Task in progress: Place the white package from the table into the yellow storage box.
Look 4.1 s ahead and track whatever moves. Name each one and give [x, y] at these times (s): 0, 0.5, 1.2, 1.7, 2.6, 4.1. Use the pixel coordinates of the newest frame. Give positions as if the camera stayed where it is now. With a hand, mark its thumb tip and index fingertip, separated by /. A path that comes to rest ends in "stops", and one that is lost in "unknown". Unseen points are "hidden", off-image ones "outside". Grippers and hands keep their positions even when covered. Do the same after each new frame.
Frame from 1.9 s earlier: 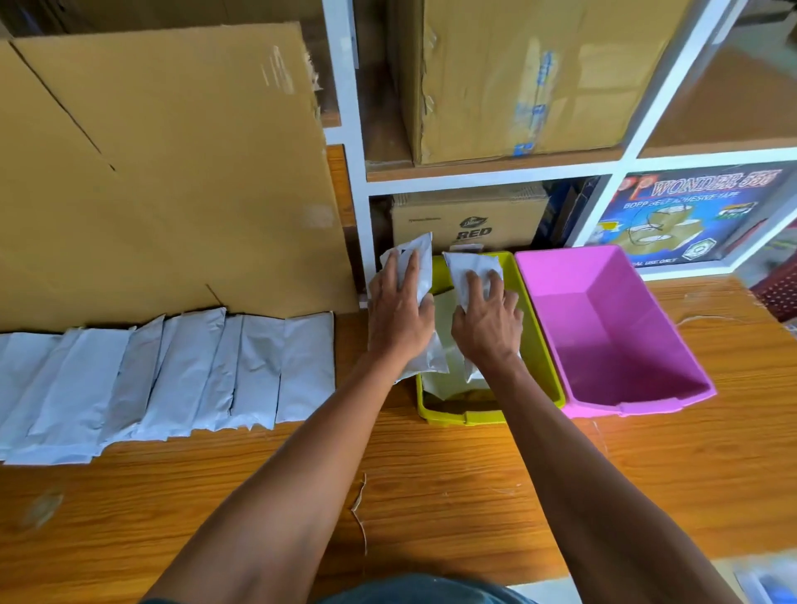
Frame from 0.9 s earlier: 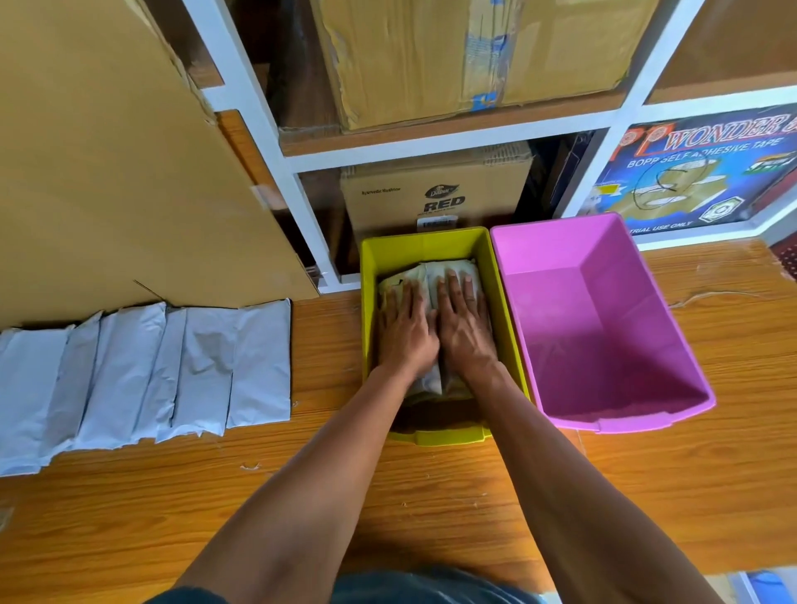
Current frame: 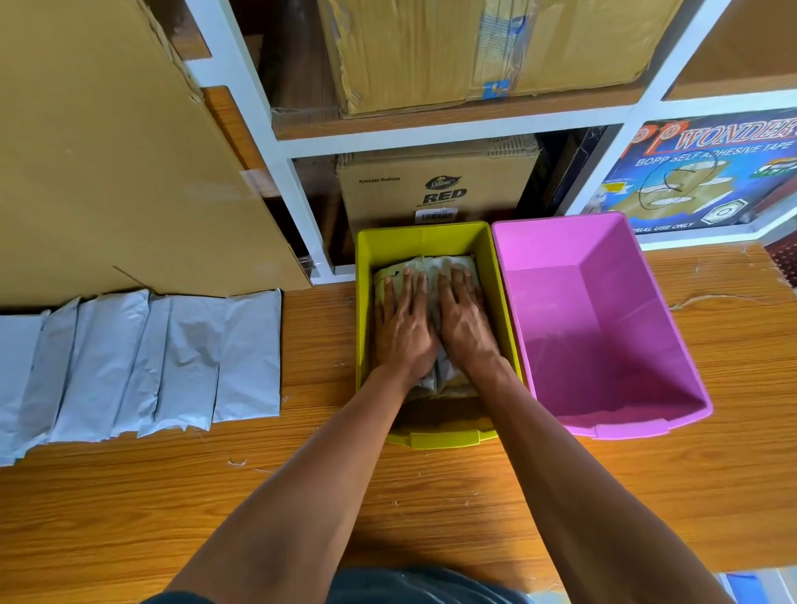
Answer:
white package: [249, 356] [249, 356] [249, 356] [249, 356] [250, 352] [300, 364]
white package: [191, 362] [191, 362] [191, 362] [191, 362] [194, 357] [230, 373]
left hand: [438, 315]/[420, 276] [433, 323]/[418, 284] [393, 301]/[389, 265] [237, 370]/[224, 333] [224, 370]/[209, 333] [253, 402]/[250, 357]
right hand: [440, 304]/[447, 266] [440, 314]/[445, 277] [418, 303]/[426, 276] [270, 354]/[267, 323] [233, 370]/[247, 340] [284, 380]/[293, 347]

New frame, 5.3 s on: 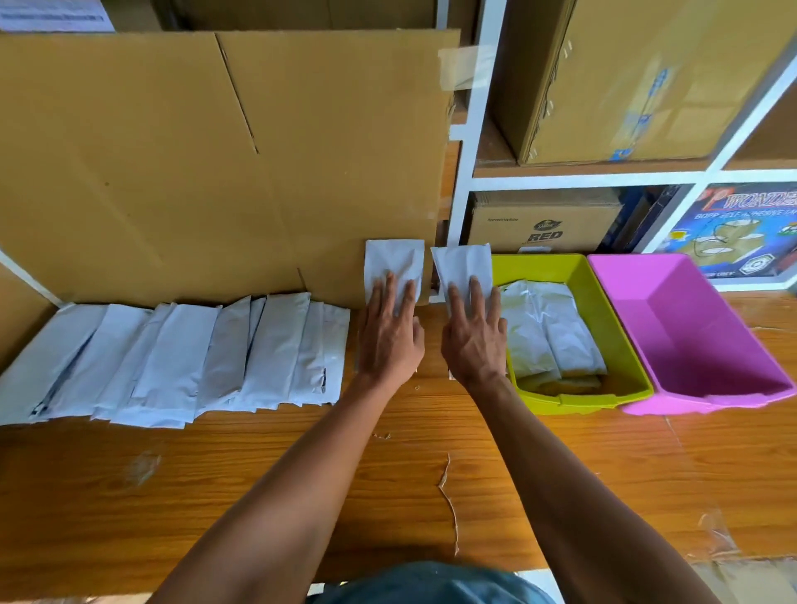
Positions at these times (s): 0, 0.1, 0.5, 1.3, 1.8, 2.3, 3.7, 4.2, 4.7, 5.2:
white package: [468, 303] [483, 301] [522, 282] [581, 317] [575, 316] [575, 319] [564, 324] [561, 327] [561, 327] [571, 325]
white package: [391, 303] [399, 297] [460, 283] [529, 301] [533, 307] [529, 318] [519, 322] [513, 330] [517, 329] [521, 324]
left hand: [415, 320]/[408, 278] [424, 315]/[416, 272] [476, 305]/[473, 261] [549, 306]/[539, 269] [557, 304]/[542, 272] [551, 312]/[535, 288] [547, 307]/[533, 285] [541, 304]/[525, 288] [547, 311]/[527, 293] [496, 305]/[495, 273]
right hand: [452, 329]/[454, 291] [466, 322]/[469, 285] [500, 293]/[511, 267] [570, 321]/[577, 291] [555, 329]/[562, 291] [552, 325]/[558, 293] [547, 318]/[553, 287] [537, 324]/[545, 289] [538, 338]/[551, 295] [526, 288]/[523, 275]

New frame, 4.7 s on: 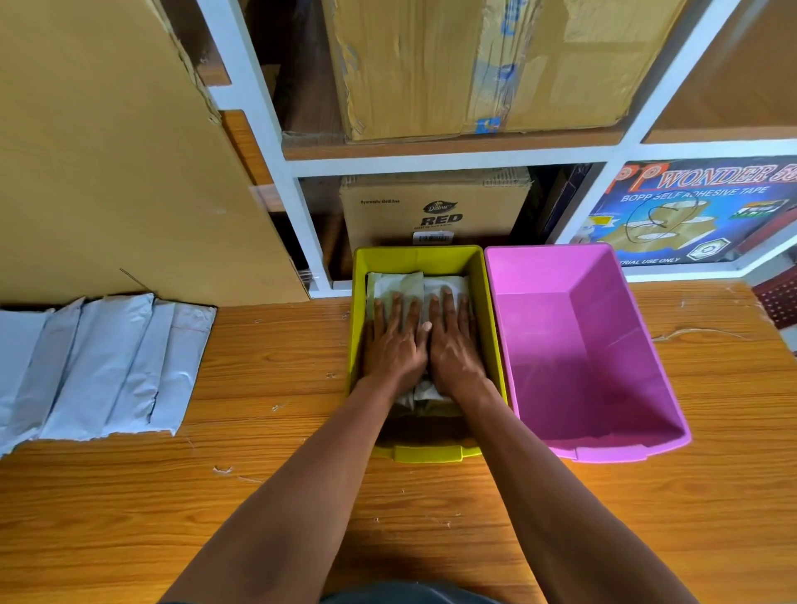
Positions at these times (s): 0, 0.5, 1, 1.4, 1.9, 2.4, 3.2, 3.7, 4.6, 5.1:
white package: [100, 366] [100, 366] [100, 366] [100, 366] [109, 357] [67, 344] [56, 351] [82, 360] [104, 362] [259, 359]
white package: [143, 367] [143, 367] [143, 367] [143, 367] [143, 367] [104, 367] [122, 365] [129, 368] [159, 351] [332, 346]
left hand: [425, 321]/[411, 294] [336, 327]/[337, 285] [148, 373]/[143, 343] [115, 367]/[96, 326] [131, 343]/[107, 294] [72, 319]/[41, 283] [74, 331]/[55, 284] [93, 367]/[94, 309] [119, 339]/[111, 284] [283, 343]/[277, 284]
right hand: [422, 347]/[439, 297] [370, 307]/[377, 286] [175, 366]/[189, 347] [120, 366]/[136, 341] [138, 362]/[154, 334] [88, 364]/[127, 339] [99, 374]/[134, 334] [114, 379]/[129, 333] [153, 354]/[170, 302] [314, 345]/[339, 288]

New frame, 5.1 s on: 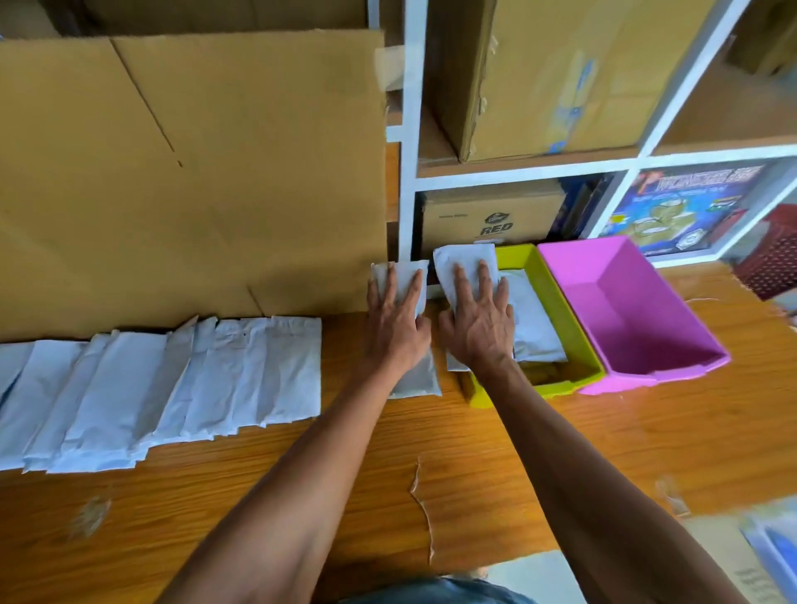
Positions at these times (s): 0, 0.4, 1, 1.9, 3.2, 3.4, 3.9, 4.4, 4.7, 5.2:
white package: [405, 328] [476, 310] [487, 312] [474, 320] [469, 323] [470, 323] [480, 316] stops
white package: [471, 305] [528, 299] [529, 305] [519, 312] [516, 315] [516, 314] [524, 309] stops
left hand: [422, 314]/[416, 267] [494, 297]/[487, 254] [508, 295]/[497, 260] [508, 293]/[483, 275] [492, 311]/[483, 276] [497, 304]/[484, 271] [446, 311]/[442, 283] [296, 361]/[291, 332] [236, 385]/[232, 357] [188, 386]/[166, 363]
right hand: [446, 313]/[461, 267] [503, 301]/[516, 264] [508, 304]/[518, 272] [501, 312]/[508, 280] [500, 304]/[504, 279] [505, 302]/[507, 275] [471, 287]/[471, 275] [326, 358]/[328, 345] [284, 380]/[288, 360] [249, 374]/[264, 352]

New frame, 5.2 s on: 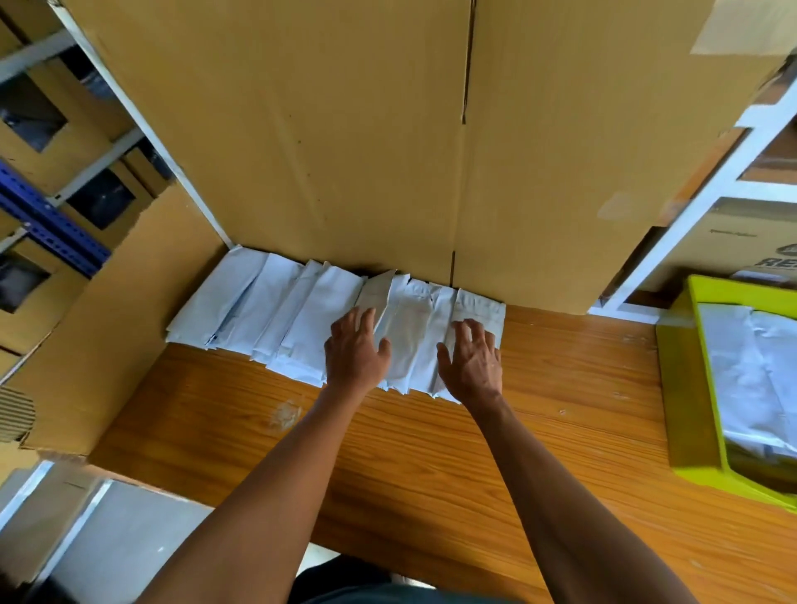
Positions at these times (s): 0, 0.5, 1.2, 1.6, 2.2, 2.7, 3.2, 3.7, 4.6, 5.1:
white package: [372, 311] [372, 311] [374, 312] [385, 322] [382, 326] [378, 325] [415, 364] [518, 402] [781, 424] [783, 370]
white package: [473, 342] [473, 342] [459, 350] [449, 354] [439, 356] [439, 359] [484, 411] [612, 467] outside outside
left hand: [385, 338]/[370, 310] [385, 333]/[372, 307] [420, 330]/[400, 283] [418, 339]/[410, 290] [398, 333]/[406, 294] [392, 330]/[401, 287] [431, 370]/[444, 326] [538, 409]/[559, 354] outside outside/[796, 315]
right hand: [439, 346]/[454, 328] [430, 344]/[464, 325] [425, 346]/[460, 322] [418, 347]/[450, 315] [415, 357]/[435, 316] [423, 356]/[437, 310] [463, 406]/[490, 355] [581, 460]/[629, 401] outside outside

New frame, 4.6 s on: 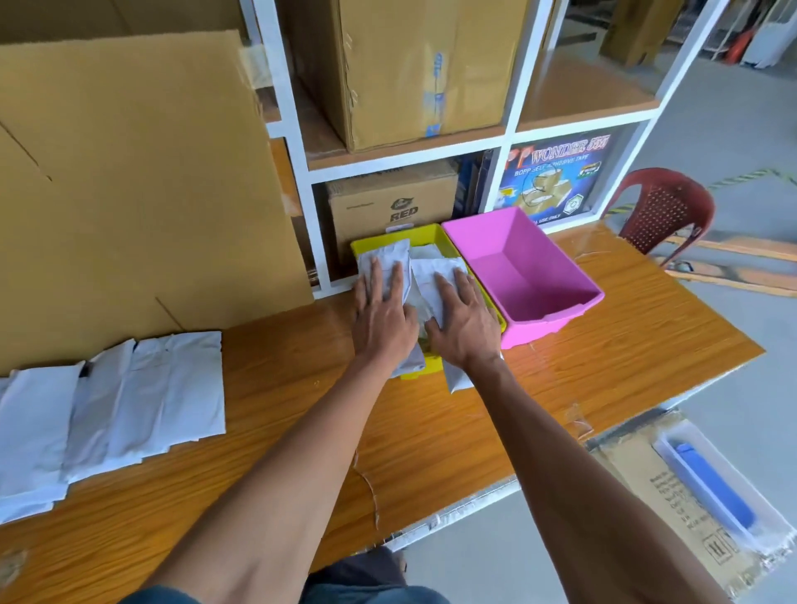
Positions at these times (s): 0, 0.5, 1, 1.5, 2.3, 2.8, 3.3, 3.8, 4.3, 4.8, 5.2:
white package: [390, 308] [396, 275] [403, 276] [400, 283] stops
white package: [450, 321] [442, 280] [442, 270] [436, 279] [435, 285] [434, 284] [436, 279] [436, 279] [436, 279] [436, 279] hidden
left hand: [405, 306]/[395, 263] [409, 270]/[393, 240] [412, 263]/[392, 241] [414, 273]/[398, 248] [417, 281]/[398, 256] [415, 283]/[398, 263] [406, 267]/[387, 245] [342, 327]/[323, 317] [206, 423]/[186, 410] [116, 437]/[98, 424] [97, 410]/[81, 396]
right hand: [429, 321]/[443, 274] [418, 274]/[430, 243] [418, 265]/[422, 234] [420, 277]/[414, 248] [414, 287]/[413, 254] [416, 285]/[413, 259] [418, 264]/[414, 250] [372, 298]/[367, 295] [250, 390]/[255, 384] [170, 406]/[174, 389] [158, 388]/[162, 364]

